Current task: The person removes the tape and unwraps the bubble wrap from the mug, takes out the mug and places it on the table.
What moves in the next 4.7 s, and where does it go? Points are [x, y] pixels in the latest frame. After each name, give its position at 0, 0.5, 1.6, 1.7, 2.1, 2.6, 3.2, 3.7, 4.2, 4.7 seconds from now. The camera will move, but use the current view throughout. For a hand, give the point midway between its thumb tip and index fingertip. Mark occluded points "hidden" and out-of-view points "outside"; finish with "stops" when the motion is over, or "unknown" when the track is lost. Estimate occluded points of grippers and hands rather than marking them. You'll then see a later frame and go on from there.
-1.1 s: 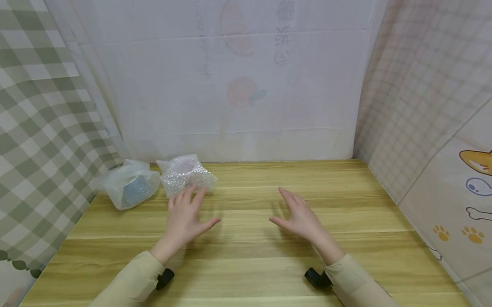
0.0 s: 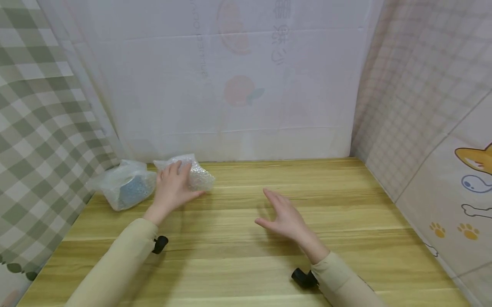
pink mug: [185, 168] [185, 168] [187, 170] [187, 170] [187, 170] [190, 172] [213, 185] [235, 197] [249, 203] [255, 204]
clear bubble wrap sheet: [193, 175] [193, 175] [190, 177] [190, 177] [190, 177] [193, 179] [214, 191] [235, 202] [250, 208] [255, 211]
left hand: [201, 179] [194, 170] [191, 167] [191, 167] [191, 167] [193, 168] [217, 180] [241, 191] [256, 199] [264, 203]

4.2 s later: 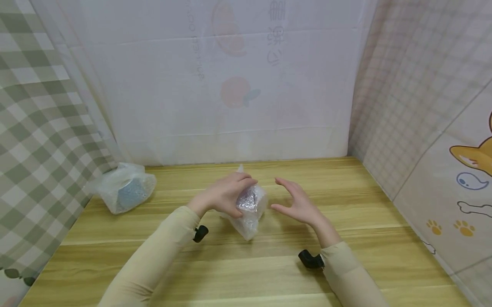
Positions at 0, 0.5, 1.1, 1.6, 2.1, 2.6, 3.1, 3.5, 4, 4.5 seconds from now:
left hand: [254, 200] [261, 203] [259, 202] [254, 189] [251, 187] [254, 190] [254, 191] [258, 192] stops
right hand: [279, 193] [283, 190] [280, 190] [277, 189] [276, 189] [272, 191] [269, 196] [269, 197] stops

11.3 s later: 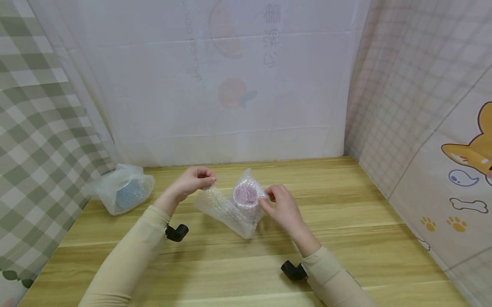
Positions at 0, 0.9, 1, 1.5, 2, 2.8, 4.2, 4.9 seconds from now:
left hand: [218, 181] [197, 189] [195, 192] [186, 207] [177, 216] [198, 187] [238, 195] [237, 193]
right hand: [267, 200] [264, 194] [264, 193] [264, 193] [264, 194] [264, 194] [261, 189] [275, 180]

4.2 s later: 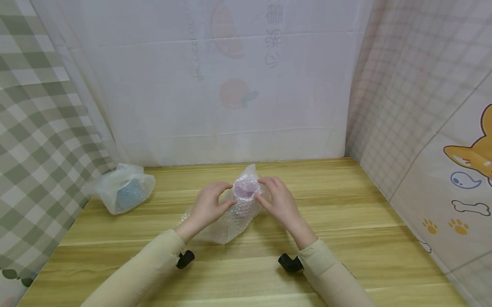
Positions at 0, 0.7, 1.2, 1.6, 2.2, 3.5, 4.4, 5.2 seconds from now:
left hand: [238, 195] [238, 194] [235, 193] [233, 194] [231, 194] [211, 176] [209, 177] [209, 180]
right hand: [262, 189] [276, 180] [292, 178] [297, 181] [298, 182] [300, 180] [277, 169] [260, 178]

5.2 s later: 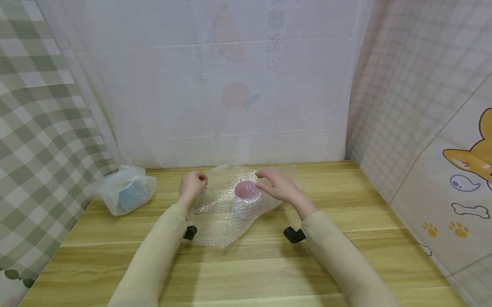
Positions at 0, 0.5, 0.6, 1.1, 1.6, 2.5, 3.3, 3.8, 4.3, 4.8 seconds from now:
clear bubble wrap sheet: [238, 205] [238, 205] [238, 205] [238, 206] [239, 207] [244, 210] stops
left hand: [210, 182] [209, 182] [209, 182] [209, 178] [208, 177] [206, 186] [201, 196] [212, 201] [219, 212] [222, 227]
right hand: [261, 180] [262, 181] [264, 181] [275, 186] [288, 198] [303, 222] [310, 241] [296, 215] [277, 194] [270, 196]

